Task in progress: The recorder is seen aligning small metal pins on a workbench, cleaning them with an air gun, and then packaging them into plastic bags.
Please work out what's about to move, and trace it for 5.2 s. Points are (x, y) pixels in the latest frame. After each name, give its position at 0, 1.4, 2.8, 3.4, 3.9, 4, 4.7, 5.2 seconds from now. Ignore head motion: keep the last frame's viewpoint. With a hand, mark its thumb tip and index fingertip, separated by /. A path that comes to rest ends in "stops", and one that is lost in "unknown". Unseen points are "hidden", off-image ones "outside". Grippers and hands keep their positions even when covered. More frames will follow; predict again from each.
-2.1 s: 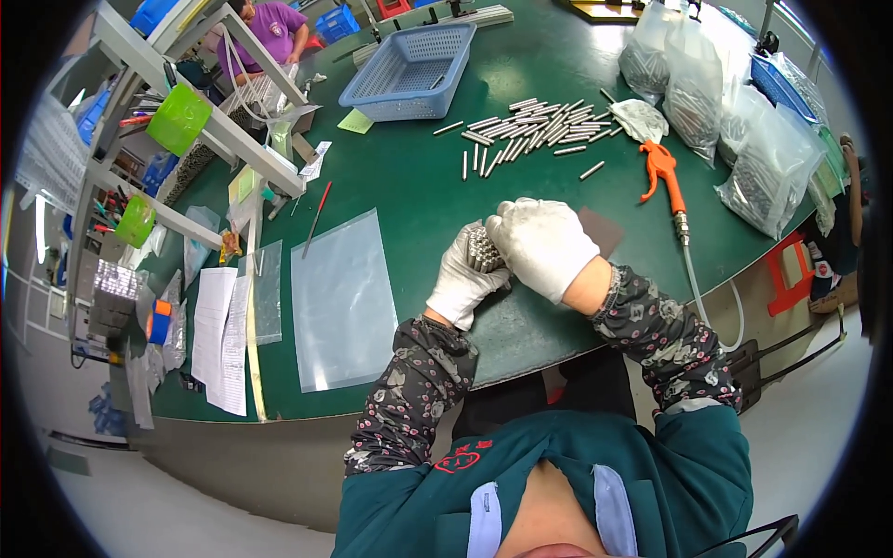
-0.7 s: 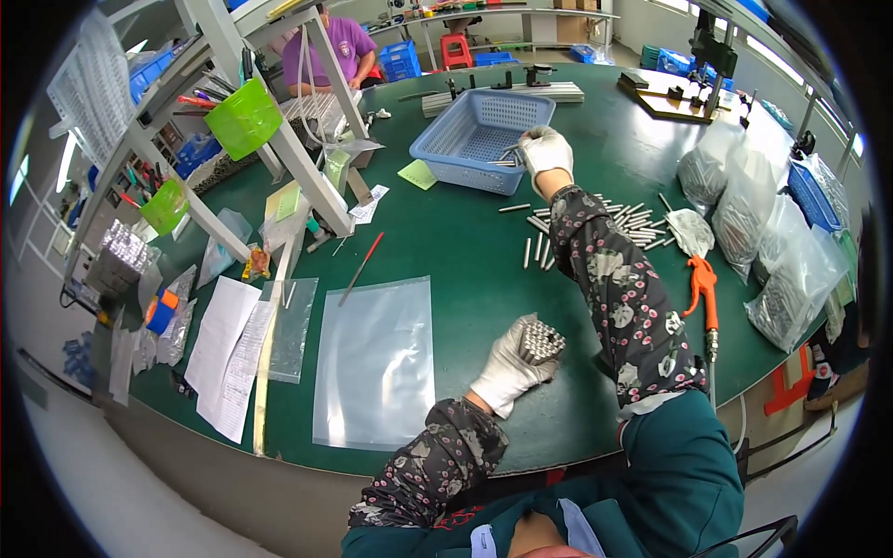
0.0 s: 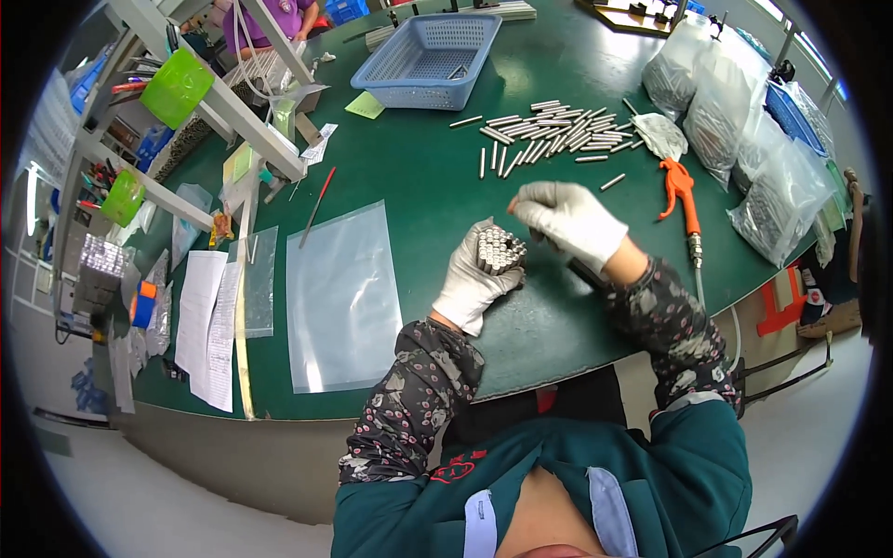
right hand: (516, 207)/(512, 208) (515, 241)/(500, 232) (517, 251)/(501, 243) stops

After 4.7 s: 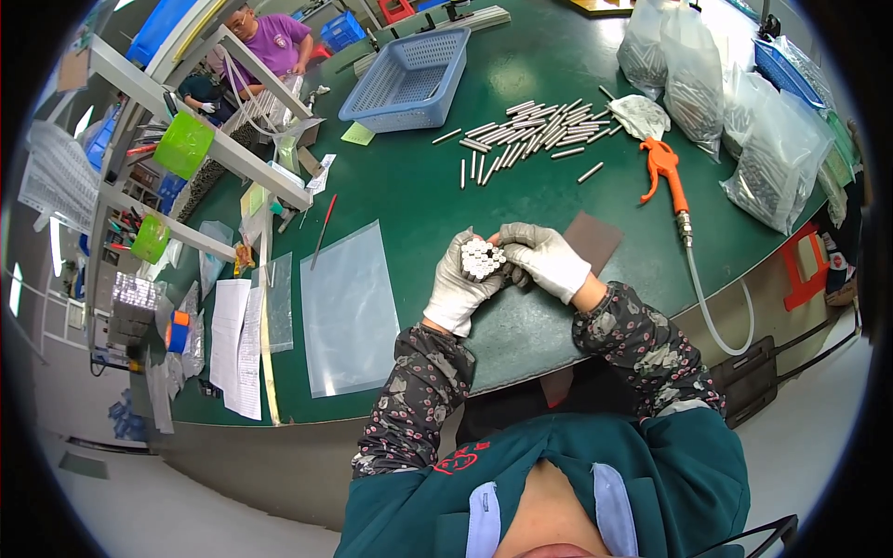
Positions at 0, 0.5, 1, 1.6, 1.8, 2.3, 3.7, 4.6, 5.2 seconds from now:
right hand: (502, 249)/(489, 243) (504, 249)/(490, 243) (503, 247)/(490, 239) (504, 245)/(491, 236) (503, 246)/(489, 238) (500, 249)/(486, 238) (499, 266)/(496, 254) (491, 273)/(491, 258) (492, 271)/(490, 260)

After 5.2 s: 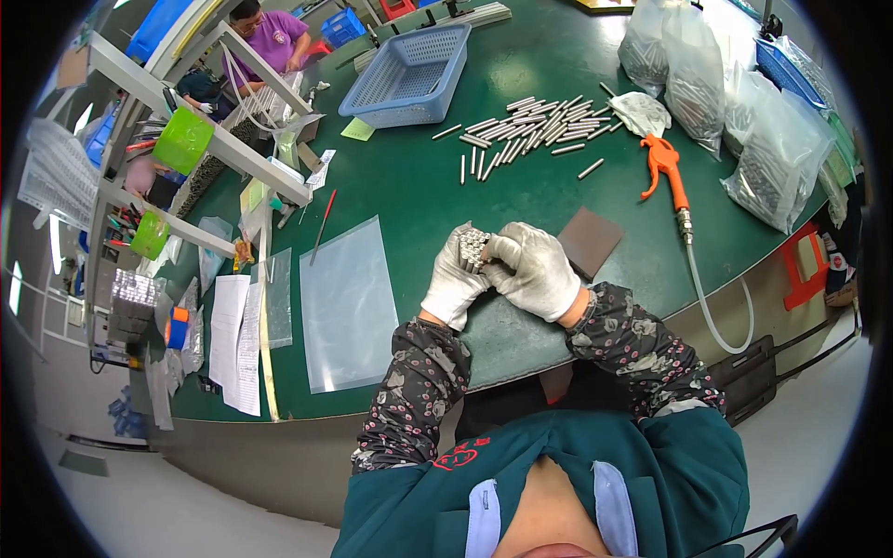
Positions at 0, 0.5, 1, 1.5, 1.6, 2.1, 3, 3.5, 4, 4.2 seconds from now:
bundle of metal pins: (473, 248) (479, 251) (489, 262) (484, 267) (483, 263) stops
left hand: (505, 275)/(476, 222) (506, 276)/(477, 223) (515, 286)/(487, 237) (517, 290)/(472, 215) (517, 286)/(469, 212) (512, 277)/(471, 206) (514, 276)/(461, 203) (512, 275)/(463, 200) (513, 276)/(463, 201) (517, 281)/(464, 202)
right hand: (492, 266)/(490, 255) (497, 261)/(501, 228) (494, 278)/(495, 251) (489, 290)/(488, 253) (490, 288)/(489, 252) (504, 272)/(495, 248) (503, 273)/(502, 242) (510, 269)/(507, 254) stops

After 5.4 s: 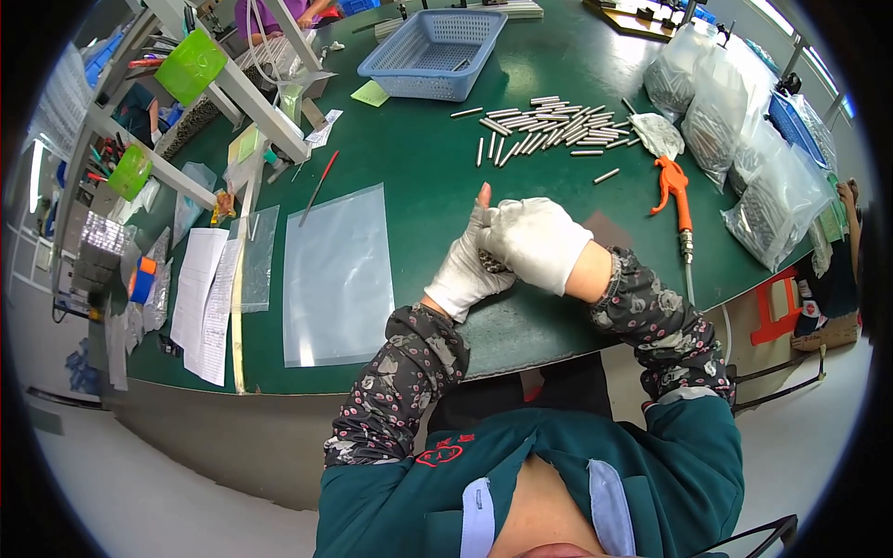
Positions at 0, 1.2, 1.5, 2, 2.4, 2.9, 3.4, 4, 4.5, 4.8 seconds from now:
small metal pin: hidden hidden (492, 227) (463, 54) hidden hidden hidden hidden hidden hidden
left hand: (518, 265)/(486, 185) (518, 272)/(486, 188) (516, 275)/(485, 186) (516, 290)/(497, 207) (515, 283)/(496, 196) (513, 267)/(473, 187) (514, 272)/(465, 184) (512, 291)/(472, 190) (515, 295)/(477, 190) (506, 284)/(483, 191)
right hand: (499, 250)/(496, 243) (514, 241)/(506, 223) (507, 219)/(500, 205) (469, 52)/(466, 48) (477, 66)/(472, 61) (502, 269)/(500, 232) (497, 263)/(494, 233) (492, 280)/(494, 245) (491, 281)/(495, 245) (497, 275)/(496, 245)

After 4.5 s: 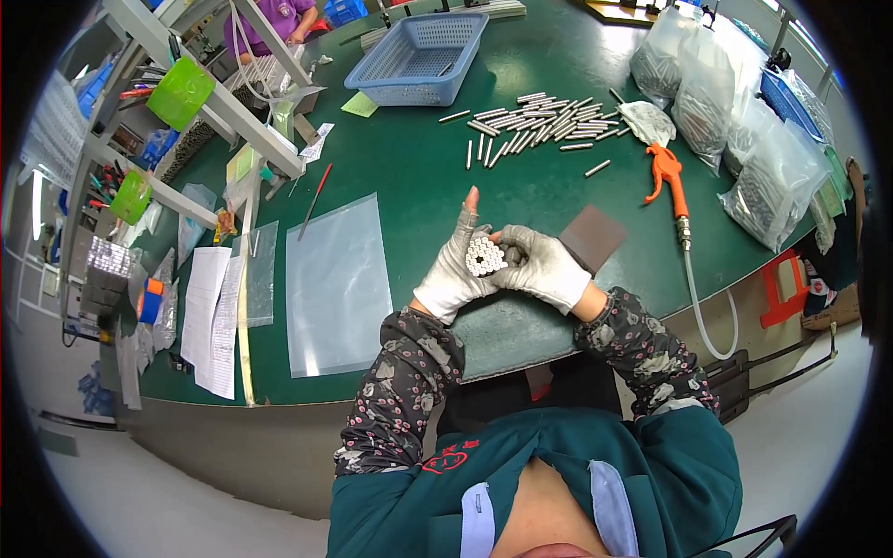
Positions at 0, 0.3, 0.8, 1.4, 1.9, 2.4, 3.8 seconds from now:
left hand: (514, 294)/(469, 193) (505, 284)/(475, 193) (503, 276)/(472, 191) (505, 280)/(472, 191) (505, 277)/(482, 193) (510, 271)/(476, 188) (508, 288)/(487, 207)
right hand: (489, 281)/(491, 246) (495, 275)/(492, 245) (502, 259)/(491, 236) (494, 263)/(492, 236) (505, 258)/(501, 237) (496, 249)/(491, 242) (451, 82)/(448, 72)

